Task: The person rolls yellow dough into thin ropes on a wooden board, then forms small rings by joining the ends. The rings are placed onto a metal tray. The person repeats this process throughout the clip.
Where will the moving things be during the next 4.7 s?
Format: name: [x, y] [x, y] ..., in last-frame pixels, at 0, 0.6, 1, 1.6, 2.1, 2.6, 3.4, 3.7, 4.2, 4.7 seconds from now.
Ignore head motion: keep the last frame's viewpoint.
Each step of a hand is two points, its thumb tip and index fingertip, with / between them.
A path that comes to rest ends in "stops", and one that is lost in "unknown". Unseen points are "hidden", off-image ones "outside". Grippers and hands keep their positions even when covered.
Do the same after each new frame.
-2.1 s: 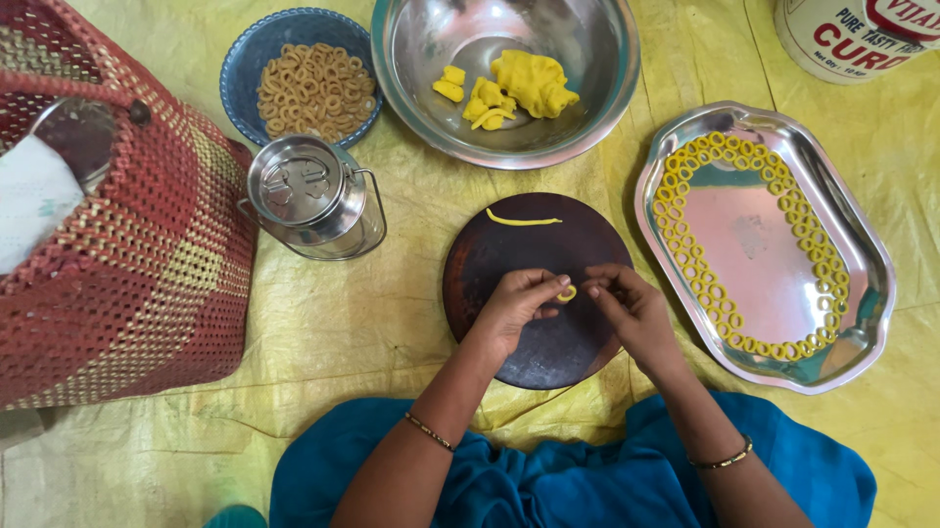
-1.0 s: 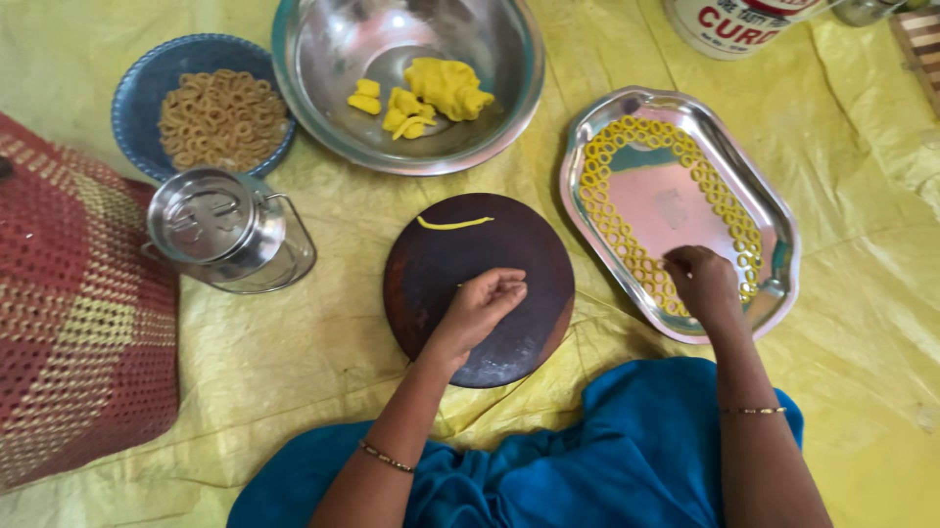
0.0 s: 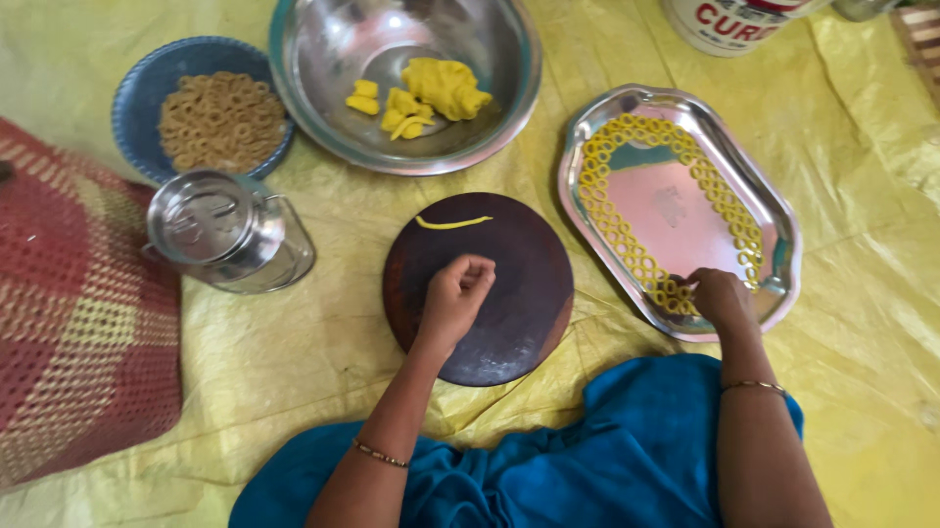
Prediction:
long yellow dough rope: [451, 224] [451, 224] [445, 226] [473, 265] [461, 263] [478, 273] [479, 278] [475, 267] [459, 327] [479, 283]
left hand: [493, 273]/[493, 268] [409, 237]/[416, 241] [400, 234]/[407, 239] [412, 234]/[418, 236] [412, 235]/[419, 237] [413, 237]/[420, 238] [418, 237]/[425, 238] [410, 237]/[418, 238] [406, 234]/[415, 236] [381, 229]/[394, 226]
right hand: [698, 292]/[687, 283] [543, 259]/[540, 245] [469, 223]/[467, 210] [491, 288]/[491, 277] [450, 293]/[454, 285] [507, 282]/[511, 277] [509, 249]/[510, 229] [458, 251]/[477, 204] [432, 347]/[452, 288] [434, 235]/[439, 189]

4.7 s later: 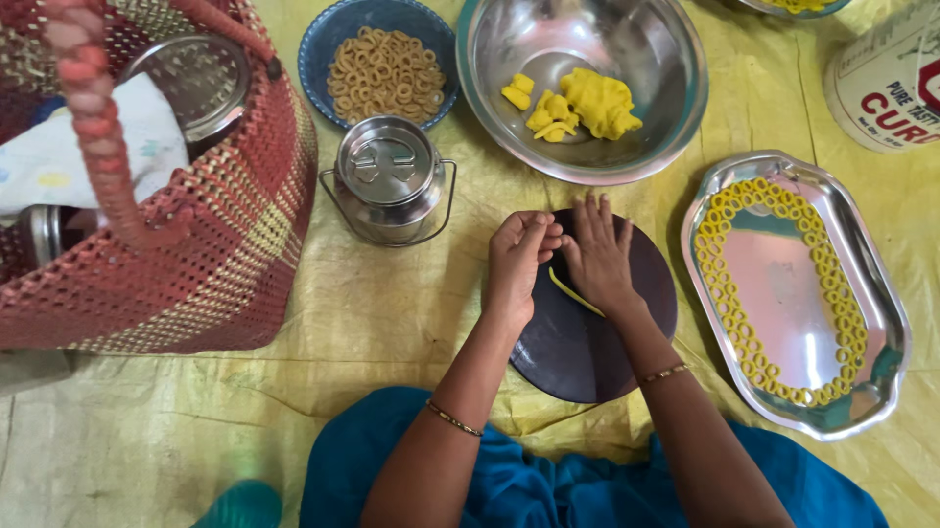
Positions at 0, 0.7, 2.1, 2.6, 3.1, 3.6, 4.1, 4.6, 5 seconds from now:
long yellow dough rope: [576, 298] [581, 343] [611, 294] [603, 296] [613, 341] [608, 294] [614, 349] [607, 288] [613, 343]
right hand: [565, 240]/[583, 199] [496, 333]/[513, 284] [650, 297]/[655, 285] [599, 267]/[622, 221] [592, 374]/[618, 315] [555, 263]/[581, 214] [553, 390]/[576, 331] [537, 248]/[549, 197] [525, 372]/[539, 313]

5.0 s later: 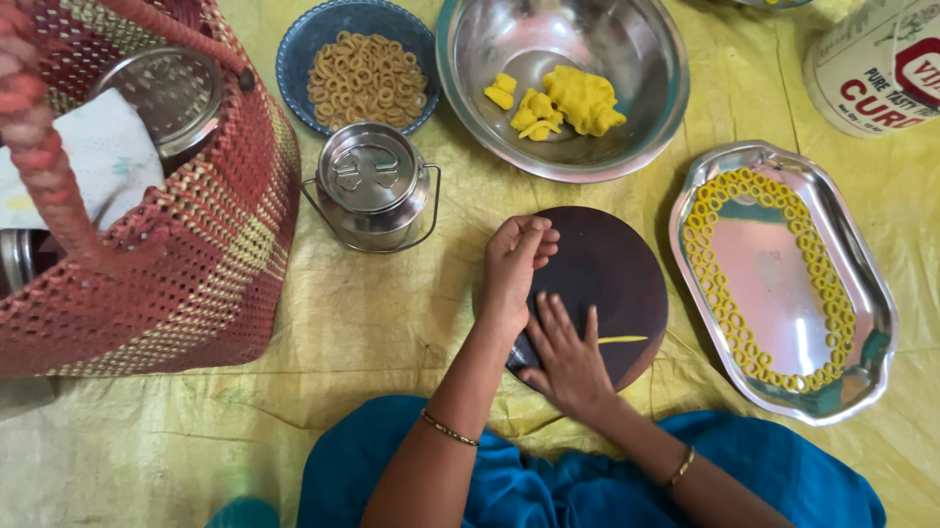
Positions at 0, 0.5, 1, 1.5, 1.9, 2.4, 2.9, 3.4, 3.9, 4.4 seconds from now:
long yellow dough rope: [605, 340] [595, 293] [590, 332] [584, 336] [593, 331] [554, 313] [563, 274] [548, 319] [546, 277] [535, 313]
right hand: [518, 373]/[530, 313] [511, 261]/[519, 210] [504, 358]/[509, 305] [549, 344]/[549, 335] [518, 318]/[520, 294] [544, 319]/[569, 274] [560, 244]/[578, 204] [525, 363]/[547, 304] [545, 255]/[569, 211] [517, 330]/[535, 276]

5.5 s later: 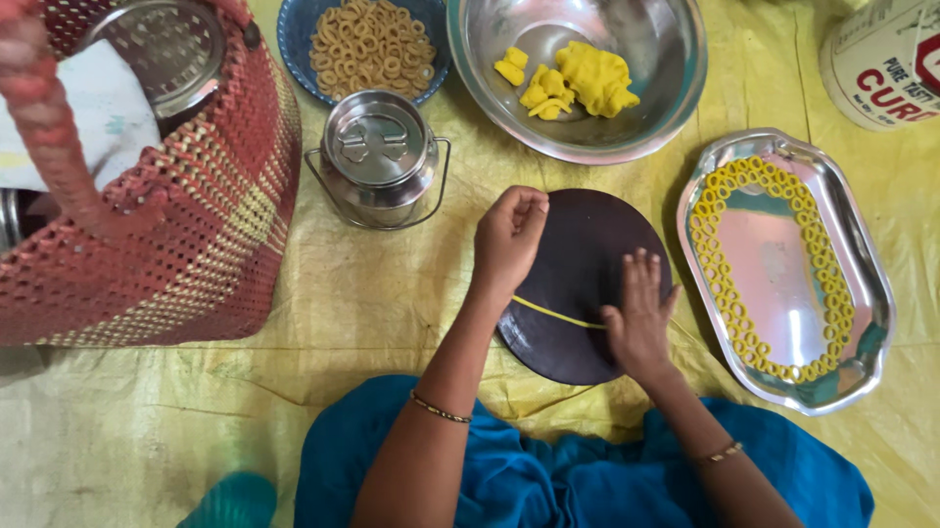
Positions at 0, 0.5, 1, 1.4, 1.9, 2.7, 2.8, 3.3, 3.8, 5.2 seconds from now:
long yellow dough rope: [560, 315] [565, 317] [558, 313] [557, 312] [556, 312] [564, 297] [559, 301] [554, 316] [562, 300] [578, 281]
right hand: [602, 306]/[628, 258] [601, 366]/[619, 323] [586, 364]/[603, 319] [580, 371]/[599, 329] [578, 367]/[602, 318] [561, 325]/[589, 279] [560, 345]/[585, 296] [537, 387]/[566, 331] [545, 362]/[569, 308] [614, 298]/[618, 292]

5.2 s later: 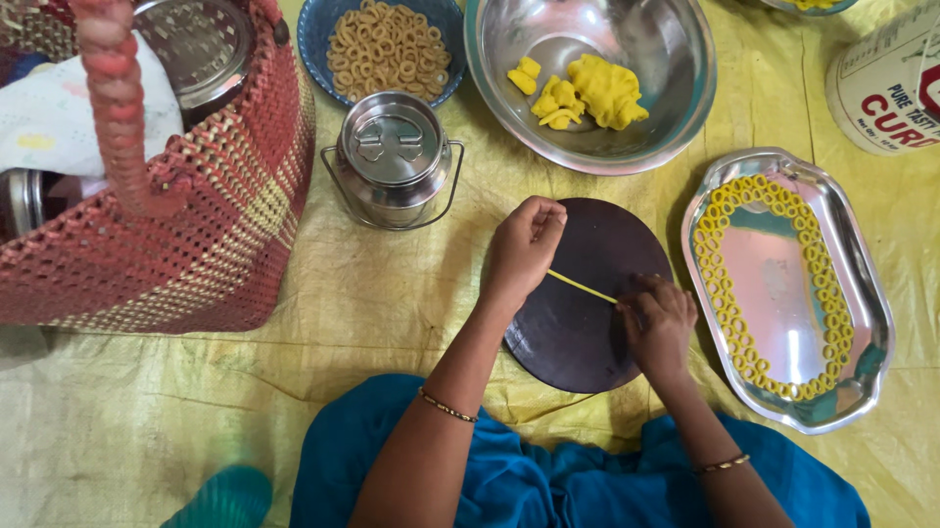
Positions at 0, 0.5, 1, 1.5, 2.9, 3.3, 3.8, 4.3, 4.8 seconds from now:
long yellow dough rope: [586, 289] [597, 288] [600, 290] [592, 308] [608, 312] [602, 320] [608, 330] [607, 305] [579, 331]
right hand: [621, 308]/[626, 301] [650, 297]/[659, 280] [536, 321]/[557, 268] [527, 369]/[553, 313] [528, 274]/[541, 227] [516, 302]/[528, 255] [524, 312]/[552, 262] [518, 278]/[532, 232] [526, 330]/[547, 276]

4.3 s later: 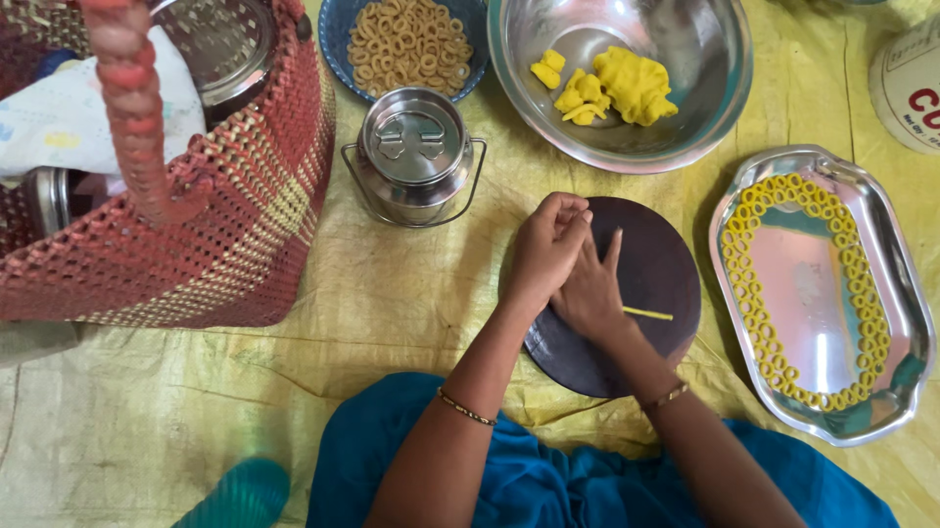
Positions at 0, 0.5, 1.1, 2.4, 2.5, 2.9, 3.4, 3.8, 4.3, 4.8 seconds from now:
long yellow dough rope: [627, 309] [597, 335] [602, 312] [602, 343] [601, 347] [612, 293] [605, 326] [626, 331] [617, 330] [644, 338]
left hand: [587, 215]/[586, 209] [586, 215]/[584, 210] [590, 217]/[587, 208] [590, 222]/[587, 217] [589, 223]/[585, 217] [594, 224]/[587, 218] [597, 238]/[589, 220] [639, 290]/[640, 257] [649, 347]/[651, 321] [658, 342]/[649, 339]
right hand: [537, 279]/[552, 232] [543, 333]/[566, 278] [556, 281]/[569, 229] [605, 358]/[624, 300] [603, 368]/[621, 310] [625, 254]/[659, 204] [679, 342]/[712, 302] [690, 349]/[697, 323] [685, 345]/[689, 339] [705, 333]/[710, 322]

